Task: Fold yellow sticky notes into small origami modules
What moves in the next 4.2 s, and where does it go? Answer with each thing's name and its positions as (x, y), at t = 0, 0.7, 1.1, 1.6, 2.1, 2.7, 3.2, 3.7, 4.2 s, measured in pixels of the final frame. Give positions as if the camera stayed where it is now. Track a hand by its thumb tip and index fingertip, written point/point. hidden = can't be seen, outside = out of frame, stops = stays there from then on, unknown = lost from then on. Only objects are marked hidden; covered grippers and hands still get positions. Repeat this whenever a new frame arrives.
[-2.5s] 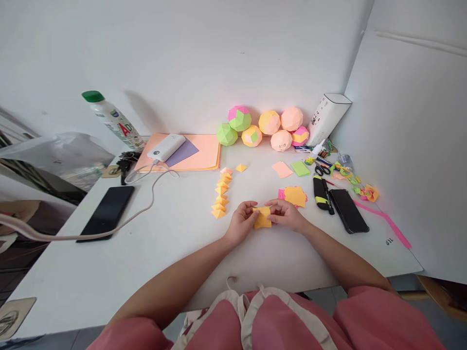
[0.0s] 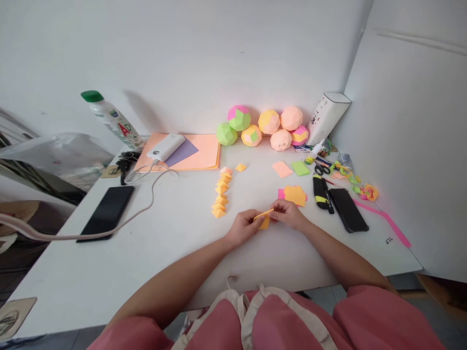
left hand: (265, 217)/(266, 222) (265, 217)/(266, 223) (265, 217)/(265, 222) (266, 218)/(266, 223) (264, 215)/(265, 218) (264, 215)/(264, 219) (264, 215)/(264, 220) (259, 214)/(257, 218) (262, 215)/(260, 216)

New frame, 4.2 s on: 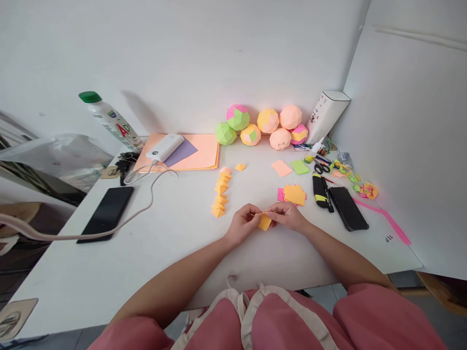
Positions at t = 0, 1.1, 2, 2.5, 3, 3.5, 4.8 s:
left hand: (261, 214)/(259, 215) (265, 220)/(261, 222) (260, 213)/(257, 217) (256, 210)/(254, 215) (257, 207)/(260, 213) (262, 214)/(261, 208) (263, 215)/(264, 207)
right hand: (268, 215)/(265, 216) (268, 220)/(269, 221) (272, 207)/(273, 207) (271, 210)/(273, 213) (270, 211)/(270, 209) (269, 212)/(266, 203) (269, 212)/(270, 217)

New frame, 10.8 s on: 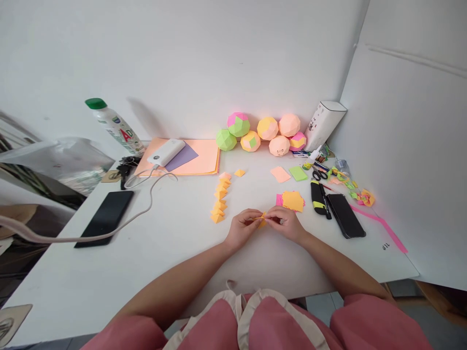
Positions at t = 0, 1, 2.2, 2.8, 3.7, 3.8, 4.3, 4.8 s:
yellow sticky note: (263, 220) (263, 225) (262, 227) (262, 228) (262, 231) (262, 231) (263, 231) (265, 230)
left hand: (262, 219)/(264, 218) (261, 221)/(262, 220) (260, 222)/(261, 221) (261, 221)/(261, 222) (262, 222)/(263, 229) (262, 222)/(263, 230) (263, 223)/(261, 230) (263, 223)/(253, 234)

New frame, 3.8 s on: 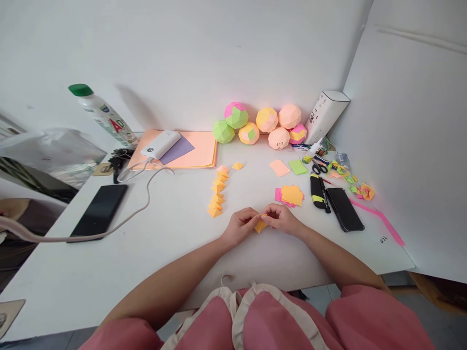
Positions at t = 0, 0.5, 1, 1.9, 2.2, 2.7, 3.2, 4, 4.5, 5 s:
yellow sticky note: (260, 225) (262, 225) (264, 224) (265, 224) (261, 209) (261, 215) stops
left hand: (261, 216)/(262, 224) (262, 217)/(260, 224) (262, 217)/(252, 228) (262, 218)/(257, 224) (257, 210)/(255, 216) (259, 213)/(256, 201) (260, 217)/(258, 205) (261, 216)/(262, 211) stops
right hand: (262, 217)/(266, 219) (264, 219)/(265, 221) (265, 217)/(267, 218) (264, 217)/(267, 218) (263, 215)/(264, 216) (266, 210)/(267, 216) (265, 212)/(266, 217) (266, 212)/(262, 209) stops

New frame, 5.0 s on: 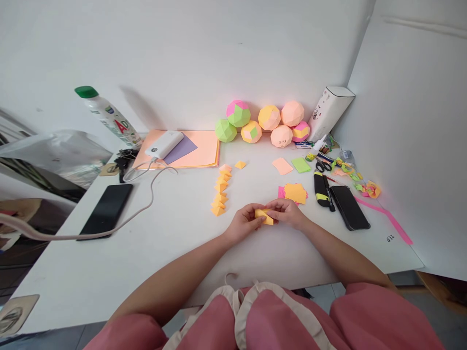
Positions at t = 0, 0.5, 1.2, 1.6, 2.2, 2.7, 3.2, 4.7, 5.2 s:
left hand: (266, 218)/(265, 210) (266, 217)/(264, 212) (264, 215)/(268, 217) (264, 216)/(269, 216) (264, 216)/(268, 216) (265, 215)/(263, 219) (267, 216)/(261, 220) (268, 217)/(264, 214) (271, 216)/(267, 215)
right hand: (268, 213)/(265, 210) (268, 215)/(265, 213) (267, 216)/(264, 212) (267, 215)/(266, 215) (267, 216)/(268, 218) (266, 218)/(268, 220) (267, 217)/(268, 221) (268, 211)/(267, 215) (270, 212)/(270, 215)

